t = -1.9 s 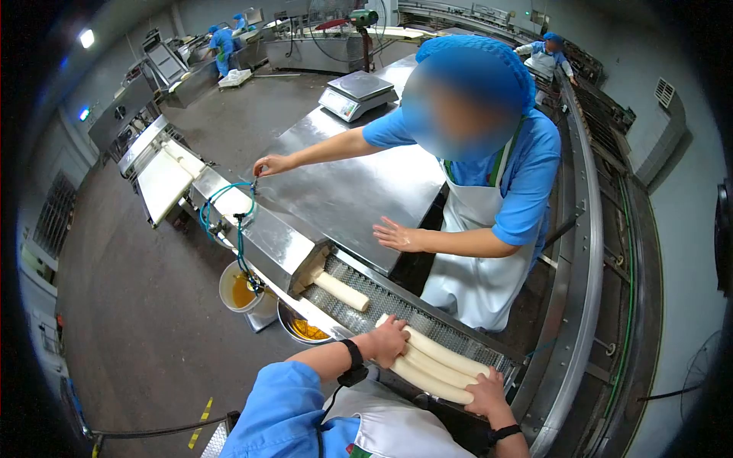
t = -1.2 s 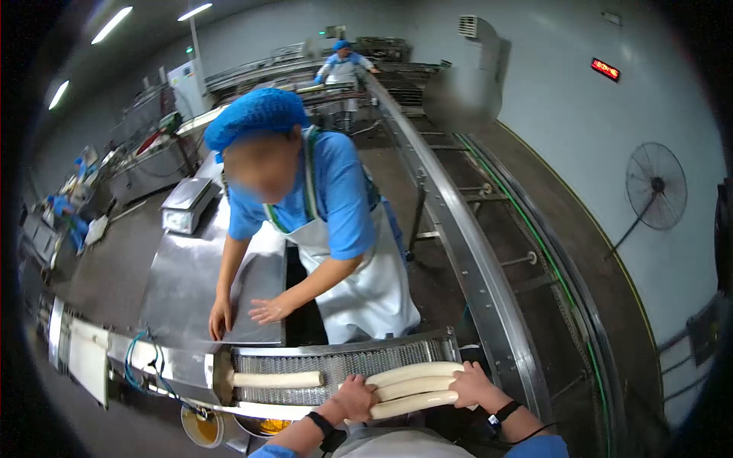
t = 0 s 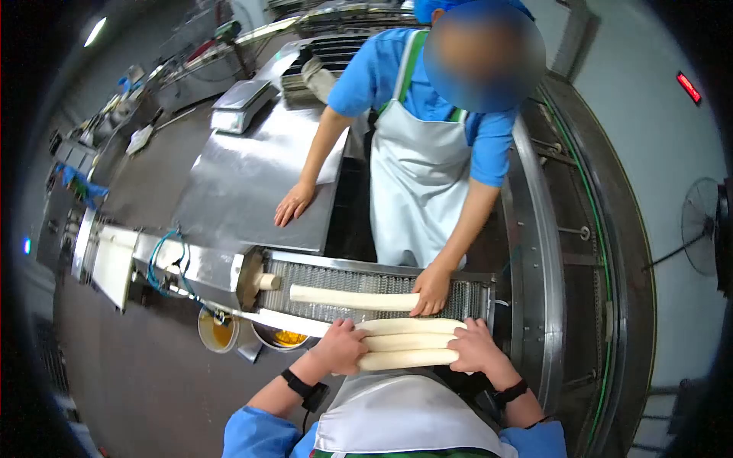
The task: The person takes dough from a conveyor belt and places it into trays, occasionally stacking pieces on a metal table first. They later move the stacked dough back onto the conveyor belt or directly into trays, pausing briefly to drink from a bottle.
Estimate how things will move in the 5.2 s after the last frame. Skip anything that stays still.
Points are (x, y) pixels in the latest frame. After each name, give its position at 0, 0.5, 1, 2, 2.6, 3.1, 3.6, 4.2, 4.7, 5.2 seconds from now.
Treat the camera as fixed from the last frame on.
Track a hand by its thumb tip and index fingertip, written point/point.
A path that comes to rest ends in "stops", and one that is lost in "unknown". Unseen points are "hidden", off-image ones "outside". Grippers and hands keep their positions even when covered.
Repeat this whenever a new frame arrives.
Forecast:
bunch of three dough logs: (409, 343) (404, 340) (428, 346) (391, 340) (383, 327) (270, 230) (264, 221) stops
dough log: hidden hidden hidden hidden (237, 280) (237, 280) (274, 280) (294, 284) (319, 292) (352, 298)
left hand: (356, 363)/(361, 354) (362, 366)/(371, 350) (385, 357)/(393, 345) (334, 369)/(337, 359) (316, 349)/(323, 340) (203, 235)/(201, 212) (192, 248)/(185, 238) (182, 220)/(177, 221) (180, 220)/(178, 222) (219, 232)/(215, 216)
right hand: (455, 363)/(453, 350) (459, 364)/(459, 354) (474, 371)/(474, 361) (432, 357)/(424, 343) (422, 351)/(417, 336) (296, 270)/(290, 246) (328, 303)/(322, 280) (347, 307)/(344, 288) (381, 309)/(377, 292) (398, 338)/(404, 322)

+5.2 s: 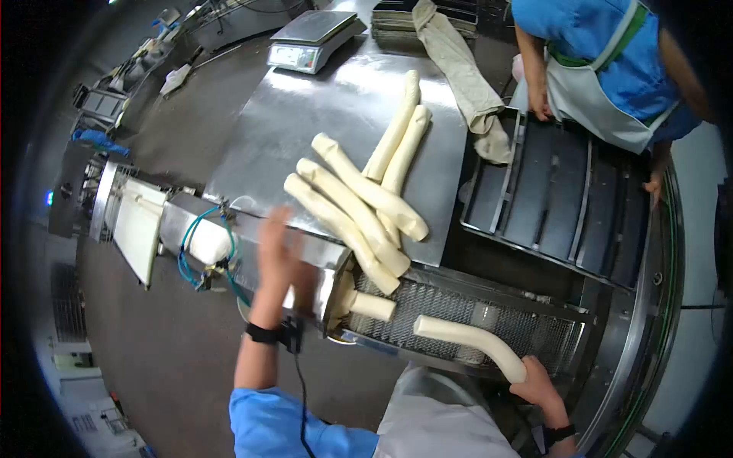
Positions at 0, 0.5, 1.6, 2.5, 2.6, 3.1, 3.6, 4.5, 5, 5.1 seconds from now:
dough log: (475, 338) (514, 355) (634, 400) (644, 412) stops
dough log: (372, 306) (392, 327) (467, 368) (530, 381) (570, 393) hidden (649, 444) hidden hidden hidden
dough log: hidden hidden hidden outside outside outside outside (523, 369) (579, 388) (590, 405)
left hand: (297, 235)/(291, 211) (423, 346)/(432, 323) (424, 367)/(423, 339) (461, 363)/(453, 345) (498, 371)/(484, 366) (575, 435)/(588, 414) (494, 365)/(497, 346) (443, 342)/(448, 324) (545, 385)/(535, 376) (565, 417)/(564, 398)
right hand: (512, 386)/(520, 368) (526, 401)/(532, 384) (627, 404)/(618, 400) (625, 404)/(628, 404) (622, 399)/(629, 395) (646, 418)/(648, 402) (608, 426)/(617, 423) (599, 408)/(609, 399) (571, 392)/(567, 384) (579, 381)/(565, 378)

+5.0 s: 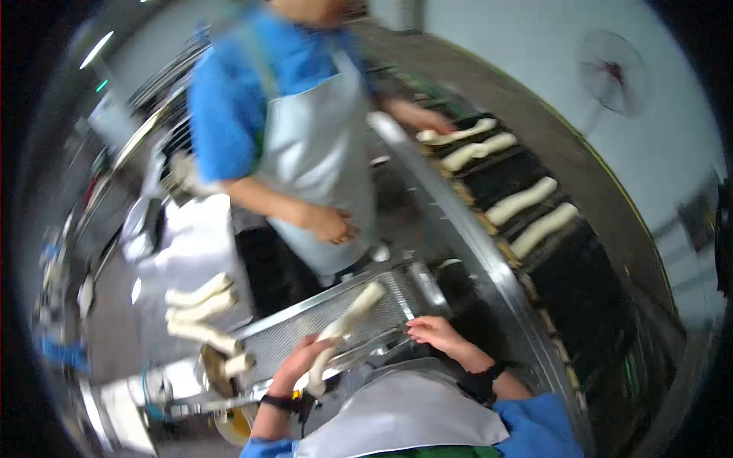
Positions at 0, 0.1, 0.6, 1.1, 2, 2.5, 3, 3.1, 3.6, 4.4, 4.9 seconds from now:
dough log: (341, 329) (349, 335) (326, 344) (195, 315) stops
dough log: (238, 365) (238, 365) (238, 365) (238, 365) (242, 365) (129, 345) (145, 353) (145, 354) (156, 350) (164, 337) (164, 337)
dough log: hidden hidden hidden hidden hidden (232, 368) (232, 368) (232, 368) (232, 368) (282, 351) (445, 254)
left hand: (330, 344)/(333, 343) (356, 357)/(359, 343) (284, 391)/(279, 365) (145, 362)/(139, 357) (146, 352)/(147, 353) (146, 395)/(144, 391) outside outside (238, 457)/(236, 455) (250, 375)/(239, 354) (311, 347)/(306, 333)
right hand: (413, 328)/(409, 324) (395, 317)/(387, 324) (337, 317)/(337, 312) (230, 352)/(230, 338) (253, 375)/(259, 364) (140, 355)/(141, 346) (162, 352)/(154, 351) (164, 352)/(157, 352) (176, 341)/(177, 339) (288, 361)/(288, 350) (450, 264)/(441, 260)

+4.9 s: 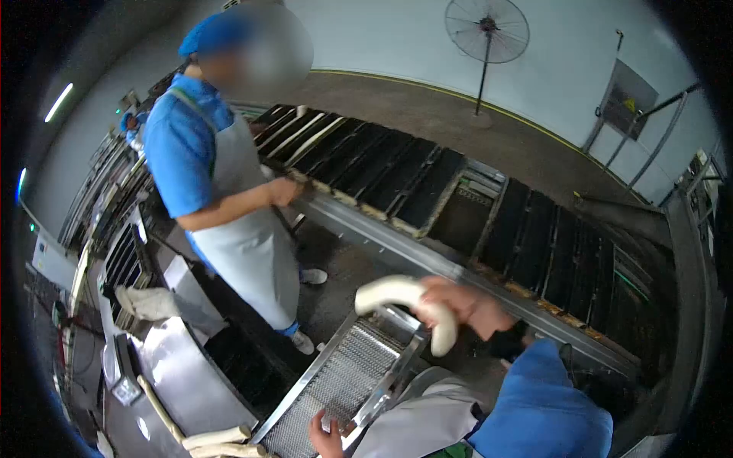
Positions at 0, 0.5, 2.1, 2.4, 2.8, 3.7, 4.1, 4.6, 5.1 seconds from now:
dough log: (410, 293) (508, 227) hidden hidden (390, 154) stops
dough log: hidden hidden (305, 454) (321, 445) (331, 413) (470, 183) (433, 170) (439, 165) (419, 168)
dough log: hidden hidden (274, 453) (274, 453) (274, 453) (274, 453) (291, 434) (306, 412) (327, 379)
left hand: (334, 423)/(323, 413) (340, 411)/(332, 403) (325, 444)/(312, 437) (331, 442)/(316, 436) (339, 405)/(339, 404) (308, 415)/(290, 402) (298, 439)/(278, 424) (296, 438)/(279, 428) (316, 393)/(325, 390)
right hand: (419, 300)/(408, 298) (496, 241)/(494, 244) (445, 324)/(436, 317) (425, 333)/(419, 325) (430, 335)/(421, 339) (452, 196)/(453, 199) (414, 197)/(427, 189) (422, 217)/(432, 195) (349, 348)/(349, 363)

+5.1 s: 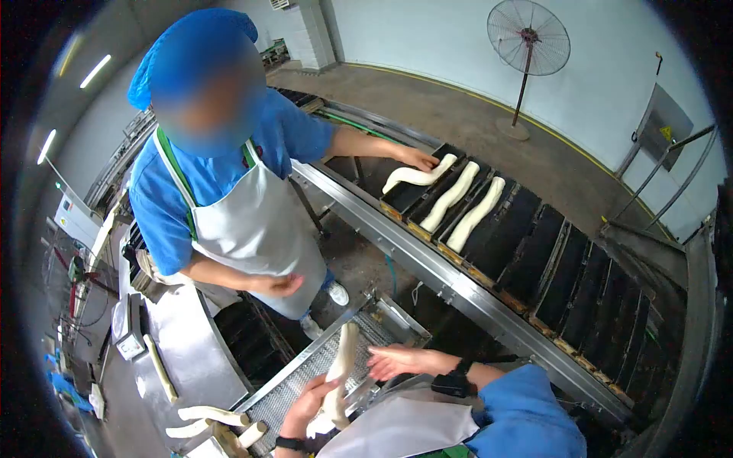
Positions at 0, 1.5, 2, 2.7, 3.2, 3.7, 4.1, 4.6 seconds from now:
dough log: (340, 372) (487, 243) stops
dough log: (252, 434) (322, 424) (353, 409) (410, 400) (432, 389) (445, 387) (422, 396) (395, 402)
dough log: hidden hidden (363, 441) (363, 441) (363, 441) (363, 441) (363, 441) (374, 399)
left hand: (337, 383)/(343, 382) (342, 422)/(326, 414) (351, 417)/(340, 411) (376, 421)/(364, 413) (396, 403)/(380, 399) (414, 392)/(404, 387) (373, 413)/(358, 411) (361, 430)/(348, 420)
right hand: (372, 349)/(368, 362) (449, 285)/(449, 267) (472, 343)/(469, 338) (428, 378)/(417, 366) (447, 359)/(441, 348) (436, 378)/(432, 367) (430, 369)/(426, 355) (416, 373)/(405, 371)

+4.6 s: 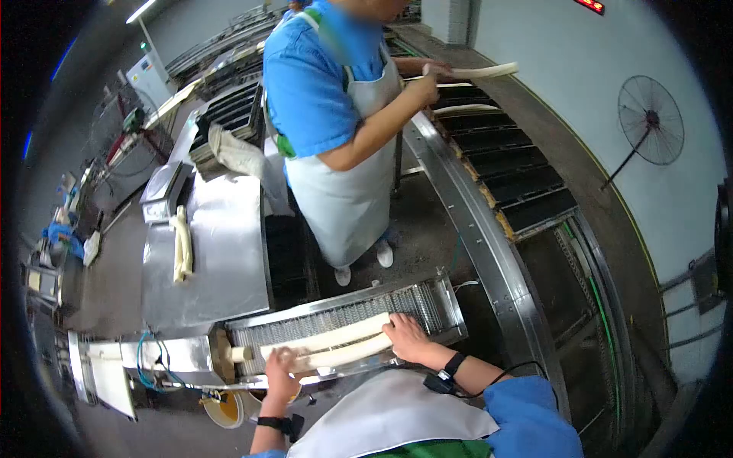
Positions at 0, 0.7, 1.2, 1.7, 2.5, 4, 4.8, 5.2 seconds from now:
dough log: (341, 355) (367, 342) (384, 327) (389, 334) (369, 350) (389, 339) (201, 302) (201, 302)
dough log: (326, 340) (369, 328) (400, 319) (397, 321) (348, 333) (373, 325) (193, 284) (193, 284)
dough log: (240, 354) (240, 354) (240, 354) (240, 354) (240, 354) (364, 307) (205, 266) (205, 266)
dough log: hidden hidden hidden hidden (127, 332) (127, 332) (177, 335) (232, 330)
left hand: (303, 373)/(295, 354) (331, 370)/(332, 348) (354, 350)/(352, 336) (351, 359)/(358, 338) (307, 373)/(311, 356) (319, 360)/(324, 351) (221, 351)/(216, 335) (296, 347)/(293, 330)
right hand: (398, 340)/(386, 331) (427, 336)/(408, 326) (425, 359)/(423, 338) (430, 361)/(429, 349) (398, 357)/(398, 339) (415, 332)/(412, 315) (289, 318)/(279, 308) (347, 333)/(342, 315)

